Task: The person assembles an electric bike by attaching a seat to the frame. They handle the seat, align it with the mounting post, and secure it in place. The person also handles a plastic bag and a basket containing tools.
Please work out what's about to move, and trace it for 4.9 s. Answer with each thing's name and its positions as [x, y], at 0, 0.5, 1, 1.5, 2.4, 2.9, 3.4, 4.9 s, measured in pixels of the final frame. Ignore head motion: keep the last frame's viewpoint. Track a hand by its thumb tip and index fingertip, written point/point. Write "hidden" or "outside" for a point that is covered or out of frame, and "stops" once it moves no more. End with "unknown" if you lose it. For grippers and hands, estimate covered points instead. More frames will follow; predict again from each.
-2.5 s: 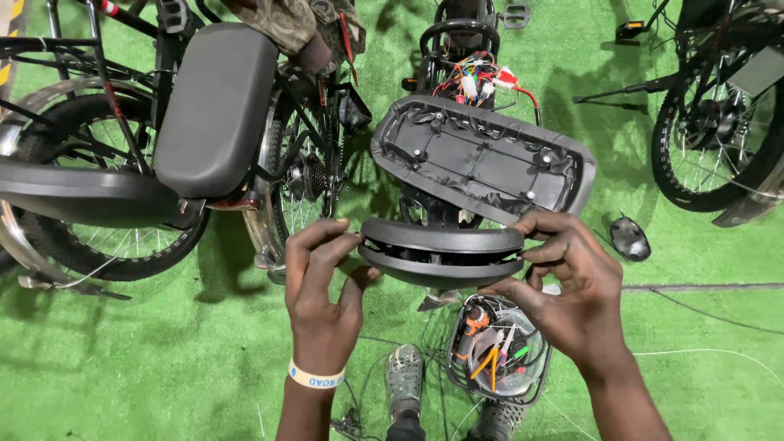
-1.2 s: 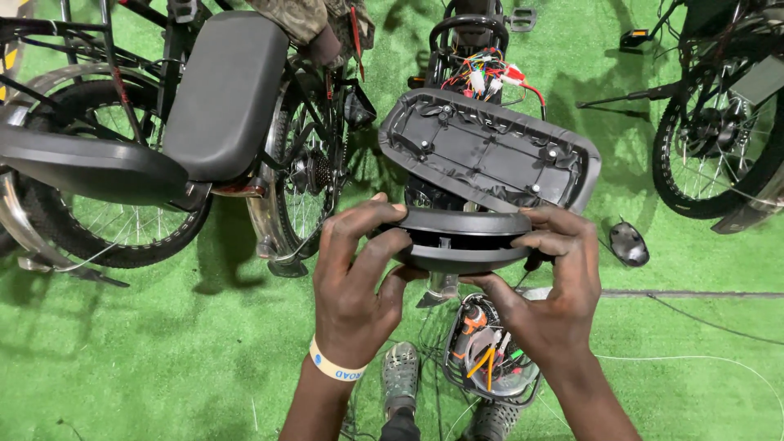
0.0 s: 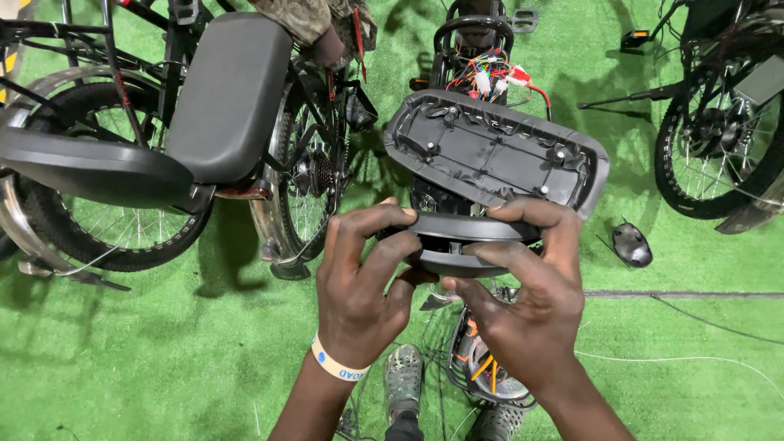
black plastic backrest cover: [466, 263] [458, 258] [460, 256] [465, 259] [454, 252] [466, 242] [452, 236] hidden
black wire basket of tools: [492, 359] [492, 359] [492, 359] [492, 359] [492, 359] [492, 359] [492, 359] [535, 346]
left hand: [399, 257]/[414, 242] [424, 254]/[411, 231] [418, 257]/[411, 234] [455, 275]/[416, 237] [343, 182]/[382, 209] [394, 178]/[424, 211] [400, 175]/[427, 211] [510, 338]/[492, 337]
right hand: [452, 280]/[469, 253] [447, 270]/[476, 247] [504, 295]/[520, 250] [547, 234]/[520, 224] [554, 215]/[518, 225] [545, 202]/[514, 224] [513, 171]/[501, 225] [576, 372]/[576, 380]

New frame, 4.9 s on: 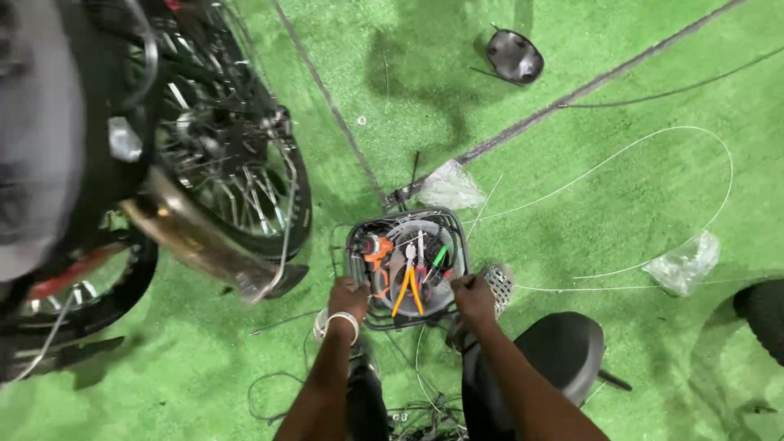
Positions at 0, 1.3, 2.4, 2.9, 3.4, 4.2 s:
black plastic backrest cover: [514, 56] [514, 56] [514, 56] [522, 65] [568, 40] outside
black wire basket of tools: [408, 267] outside [617, 110] [614, 119] stops
left hand: [370, 279]/[356, 284] outside [647, 43]/[640, 59] outside outside unknown
right hand: [453, 280]/[461, 285] outside outside/[778, 4] outside outside unknown

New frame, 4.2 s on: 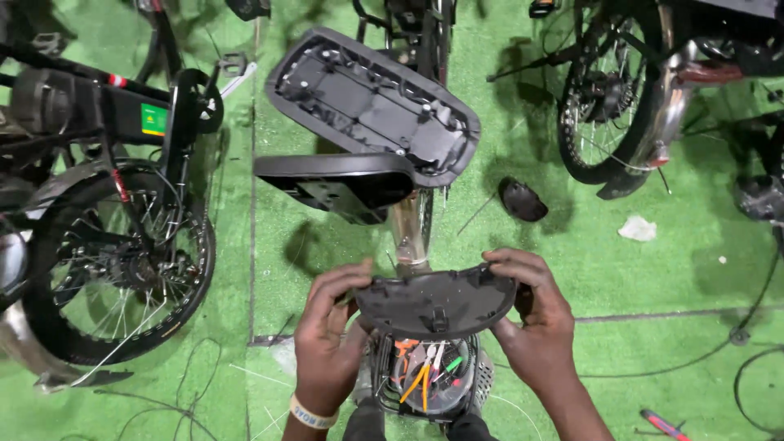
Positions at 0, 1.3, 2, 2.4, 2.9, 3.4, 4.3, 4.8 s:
black plastic backrest cover: [435, 303] [373, 228] [371, 229] [370, 225] [368, 218] [368, 216] [357, 211] [351, 211]
left hand: [365, 316]/[367, 282] [231, 196]/[197, 162] [240, 195]/[209, 161] [246, 195]/[214, 161] [238, 201]/[209, 161] [225, 198]/[208, 157] [220, 197]/[200, 159] [205, 194]/[197, 162]
right hand: [480, 301]/[492, 269] [340, 206]/[364, 170] [343, 202]/[374, 165] [343, 202]/[379, 162] [338, 196]/[374, 158] [335, 201]/[371, 162] [248, 201]/[255, 169] [237, 201]/[264, 161]

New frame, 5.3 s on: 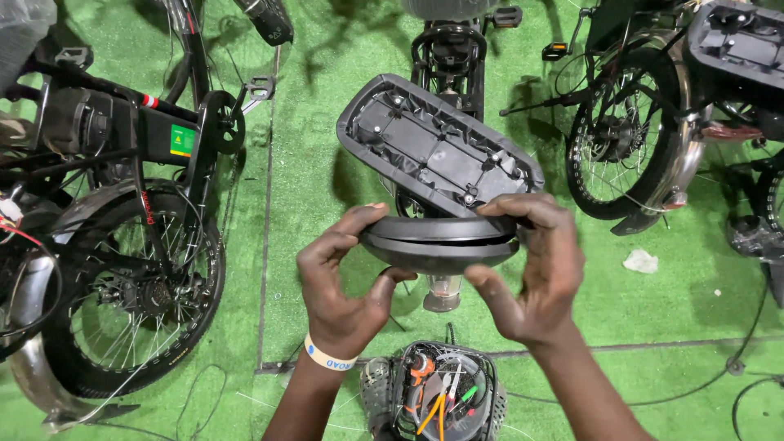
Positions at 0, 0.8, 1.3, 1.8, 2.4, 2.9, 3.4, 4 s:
black plastic backrest cover: [439, 257] [424, 254] [422, 243] [423, 234] [415, 242] [426, 253] [433, 248] [445, 257]
left hand: [406, 265]/[375, 240] [333, 211]/[381, 207] [337, 191]/[386, 211] [378, 178]/[404, 215] [346, 182]/[384, 215] [346, 195]/[377, 215] [358, 200]/[370, 219] [374, 209]/[389, 214]
right hand: [479, 260]/[505, 215] [519, 205]/[491, 221] [491, 190]/[478, 214] [472, 177]/[469, 227] [501, 193]/[477, 219] [519, 205]/[487, 224] [525, 206]/[500, 231] [545, 213]/[517, 231]

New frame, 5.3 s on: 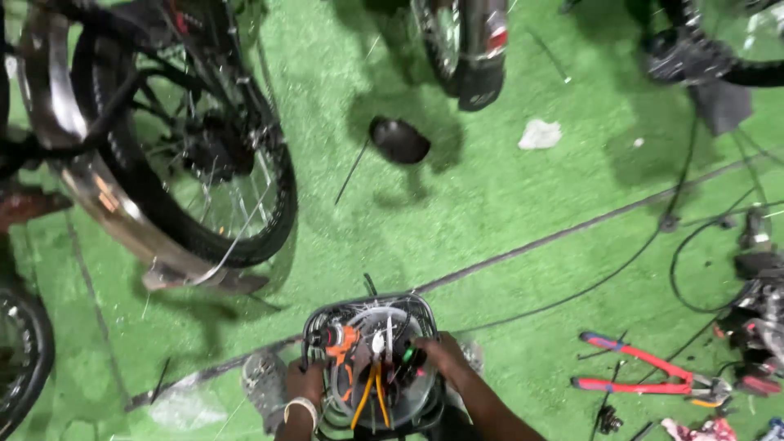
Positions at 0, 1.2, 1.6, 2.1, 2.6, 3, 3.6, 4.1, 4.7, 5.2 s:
black plastic backrest cover: [399, 140] [399, 140] [413, 134] [500, 154] [542, 111] [483, 27] outside outside outside outside
black wire basket of tools: [371, 365] [502, 232] [491, 236] stops
left hand: [324, 357]/[318, 361] [467, 191]/[451, 200] [522, 96]/[489, 106] [531, 102]/[517, 99] outside outside unknown
right hand: [412, 336]/[418, 341] [572, 168]/[578, 175] [559, 106]/[563, 108] [598, 49]/[597, 59] outside outside unknown

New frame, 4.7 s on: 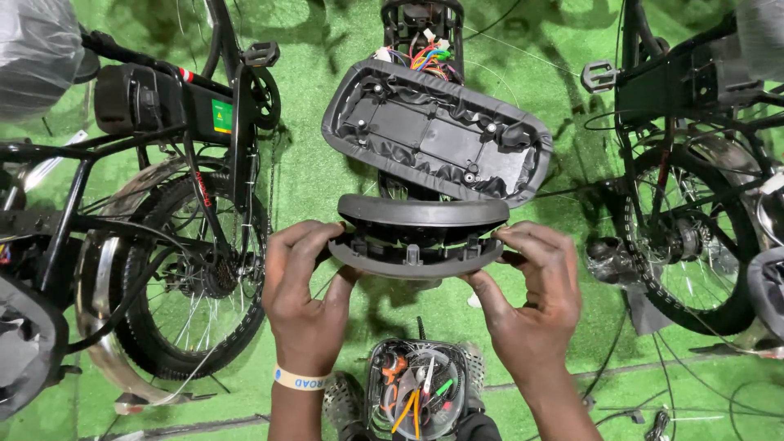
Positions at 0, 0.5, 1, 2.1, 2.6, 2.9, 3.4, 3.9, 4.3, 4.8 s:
black plastic backrest cover: [416, 258] [424, 253] [429, 249] [419, 249] [418, 249] [422, 247] [428, 246] [423, 239] [416, 244] [429, 240]
left hand: [346, 261]/[335, 228] [325, 275]/[330, 231] [325, 266]/[326, 225] [350, 285]/[362, 251] [351, 285]/[363, 249] [364, 270]/[363, 248] [367, 275]/[360, 249] [397, 270]/[343, 253] [289, 213]/[356, 209] [298, 184]/[357, 209]
right hand: [470, 267]/[504, 236] [466, 271]/[500, 235] [465, 271]/[504, 233] [398, 297]/[444, 253] [400, 282]/[419, 254] [403, 284]/[432, 249] [501, 238]/[496, 205] [512, 208]/[492, 221] [515, 208]/[489, 226] [525, 207]/[486, 223]

